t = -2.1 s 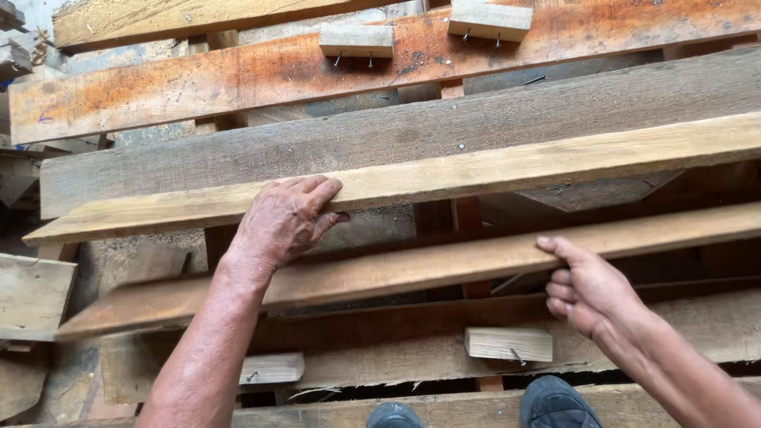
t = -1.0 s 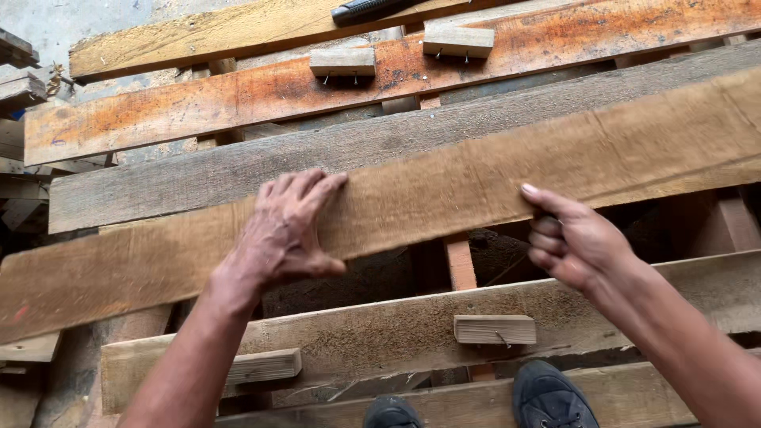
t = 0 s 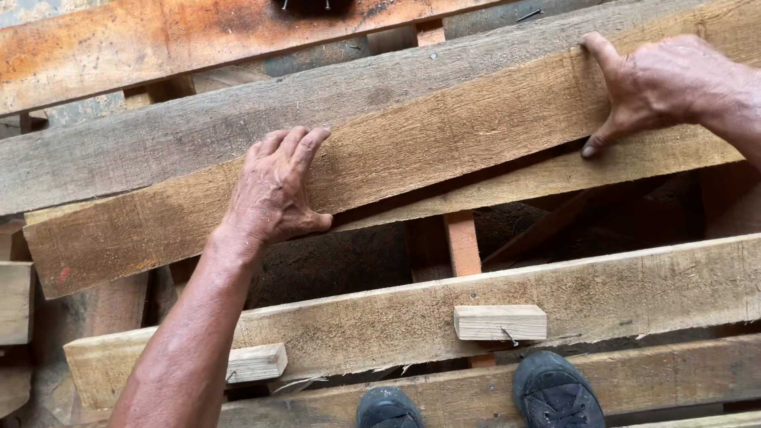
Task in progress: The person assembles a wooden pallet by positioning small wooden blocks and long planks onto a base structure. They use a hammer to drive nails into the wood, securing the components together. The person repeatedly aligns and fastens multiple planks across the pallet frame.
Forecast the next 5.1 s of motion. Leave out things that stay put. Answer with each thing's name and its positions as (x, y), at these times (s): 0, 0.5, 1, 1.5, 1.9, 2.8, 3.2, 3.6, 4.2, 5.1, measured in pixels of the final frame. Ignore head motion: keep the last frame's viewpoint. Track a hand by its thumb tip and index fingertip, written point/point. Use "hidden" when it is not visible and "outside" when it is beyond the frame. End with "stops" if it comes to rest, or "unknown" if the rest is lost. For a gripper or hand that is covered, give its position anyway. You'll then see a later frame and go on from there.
brown plank with red mark: (428, 143) (436, 189) (433, 194) (435, 198) (439, 197) (413, 69) stops
yellowish plank with dark knot: (487, 193) (487, 193) (487, 193) hidden hidden (454, 170) (451, 184) (446, 216) (423, 227) (432, 226)
left hand: (327, 226)/(326, 133) (326, 262)/(331, 176) (323, 254)/(321, 169) (321, 255)/(320, 170) (322, 259)/(326, 168) (313, 239)/(313, 162) (313, 232)/(323, 168) (318, 258)/(331, 202) (324, 250)/(329, 205) (330, 273)/(324, 205)
right hand: (587, 162)/(592, 45) (585, 213)/(596, 101) (585, 209)/(594, 100) (587, 211)/(593, 103) (599, 216)/(597, 99) (586, 155)/(602, 185) (545, 166)/(545, 198) (545, 193)/(541, 221) (540, 200)/(545, 227) (540, 206)/(546, 231)

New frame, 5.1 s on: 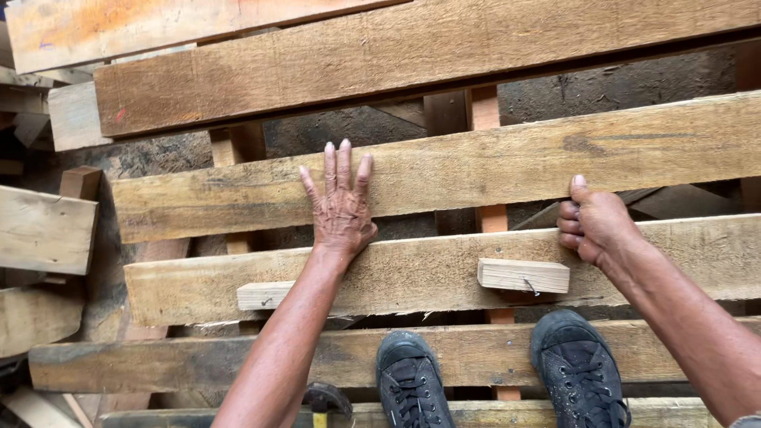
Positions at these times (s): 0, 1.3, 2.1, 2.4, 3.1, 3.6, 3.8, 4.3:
left hand: (365, 224)/(368, 154) (360, 220)/(364, 153) (384, 226)/(359, 184) (382, 221)/(351, 213) (344, 204)/(318, 202) (346, 209)/(319, 200) (350, 212)/(323, 200) (371, 191)/(328, 163)
right hand: (574, 174)/(577, 198) (576, 170)/(572, 198) (563, 179)/(572, 201) (582, 181)/(594, 200) (598, 178)/(619, 199) (598, 182)/(618, 205) (602, 182)/(611, 202) (586, 178)/(597, 178)

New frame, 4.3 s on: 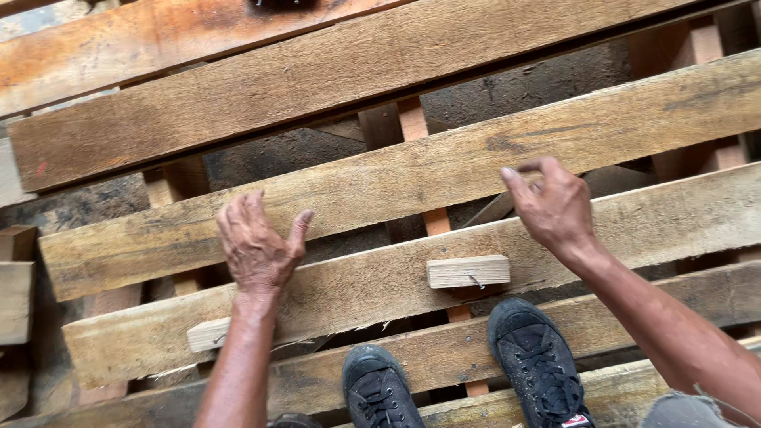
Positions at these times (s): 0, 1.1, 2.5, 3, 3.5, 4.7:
yellowish plank with dark knot: (410, 176) (409, 162) (410, 182) (407, 191) (409, 190) (407, 179)
left hand: (309, 214)/(261, 192) (300, 148)/(266, 178) (307, 169)/(274, 188) (310, 171)/(278, 188) (310, 172)/(277, 189) (446, 282)/(438, 255)
right hand: (506, 174)/(517, 173) (486, 79)/(509, 99) (506, 91)/(518, 117) (514, 98)/(531, 134) (503, 98)/(529, 134) (507, 274)/(497, 245)

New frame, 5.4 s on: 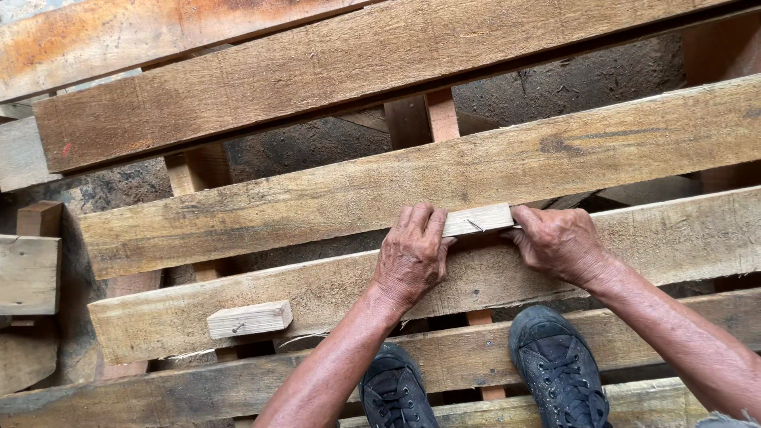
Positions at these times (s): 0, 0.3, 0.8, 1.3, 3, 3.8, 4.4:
small wooden block with bent nail: (471, 220) (470, 219) (476, 221) (478, 223) (508, 111) (444, 98) (444, 96)
small wooden block with nail: (250, 320) (250, 320) (250, 320) (250, 320) (175, 151) (159, 162) (163, 161)
left hand: (450, 238)/(444, 212) (449, 236)/(442, 209) (458, 241)/(454, 215) (340, 281)/(264, 259) (211, 155)/(122, 149) (202, 163)/(117, 151) (235, 208)/(198, 218)
right hand: (512, 230)/(519, 222) (509, 227)/(519, 224) (501, 217)/(519, 220) (486, 228)/(527, 230) (515, 109)/(537, 115) (460, 79)/(494, 96) (661, 142)/(663, 166)

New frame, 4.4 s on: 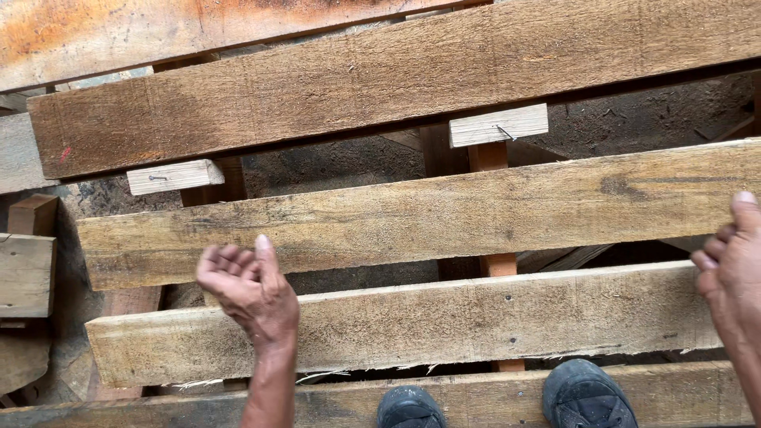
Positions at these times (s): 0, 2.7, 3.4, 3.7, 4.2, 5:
yellowish plank with dark knot: (471, 214) (465, 195) (464, 193) (464, 195) (458, 195) (458, 195)
bunch of metal nails: hidden hidden hidden hidden (573, 290) (518, 329)
left hand: (256, 238)/(214, 246) (221, 264)/(213, 274) (222, 264)/(213, 274) (218, 266)/(212, 277) (317, 264)/(307, 262) (444, 372)/(429, 355)

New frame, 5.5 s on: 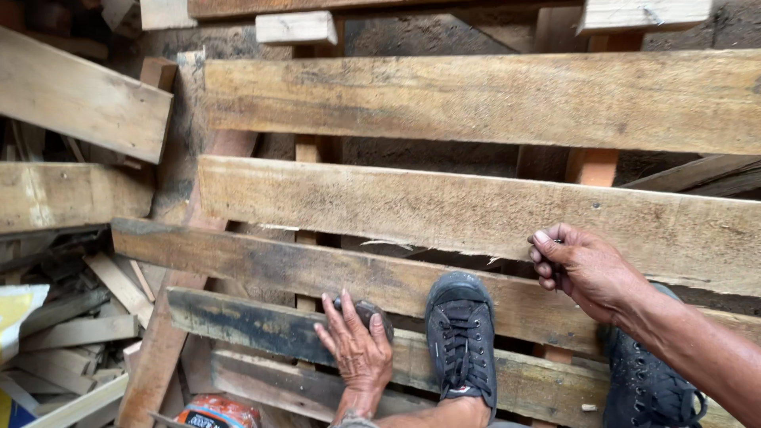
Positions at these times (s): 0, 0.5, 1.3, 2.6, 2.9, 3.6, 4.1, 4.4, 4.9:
yellow-handled claw hammer: (366, 319) (365, 340) (465, 244) (598, 138) (577, 152) (524, 154) (540, 157) (547, 130) (609, 105)
bunch of metal nails: (554, 264) (452, 258) (589, 206) outside outside outside (695, 48) (683, 59) hidden
left hand: (376, 318)/(342, 293) (391, 340)/(351, 337) (466, 259)/(458, 250) (624, 160)/(618, 142) (611, 167)/(595, 156) (534, 187)/(523, 197) (543, 190)/(524, 200) (549, 168)/(539, 179) (605, 150)/(583, 157)
right hand: (535, 239)/(541, 248) (452, 259)/(456, 274) (593, 189)/(588, 208) outside outside outside (673, 40)/(667, 33) (661, 51)/(658, 42) (662, 61)/(654, 53)

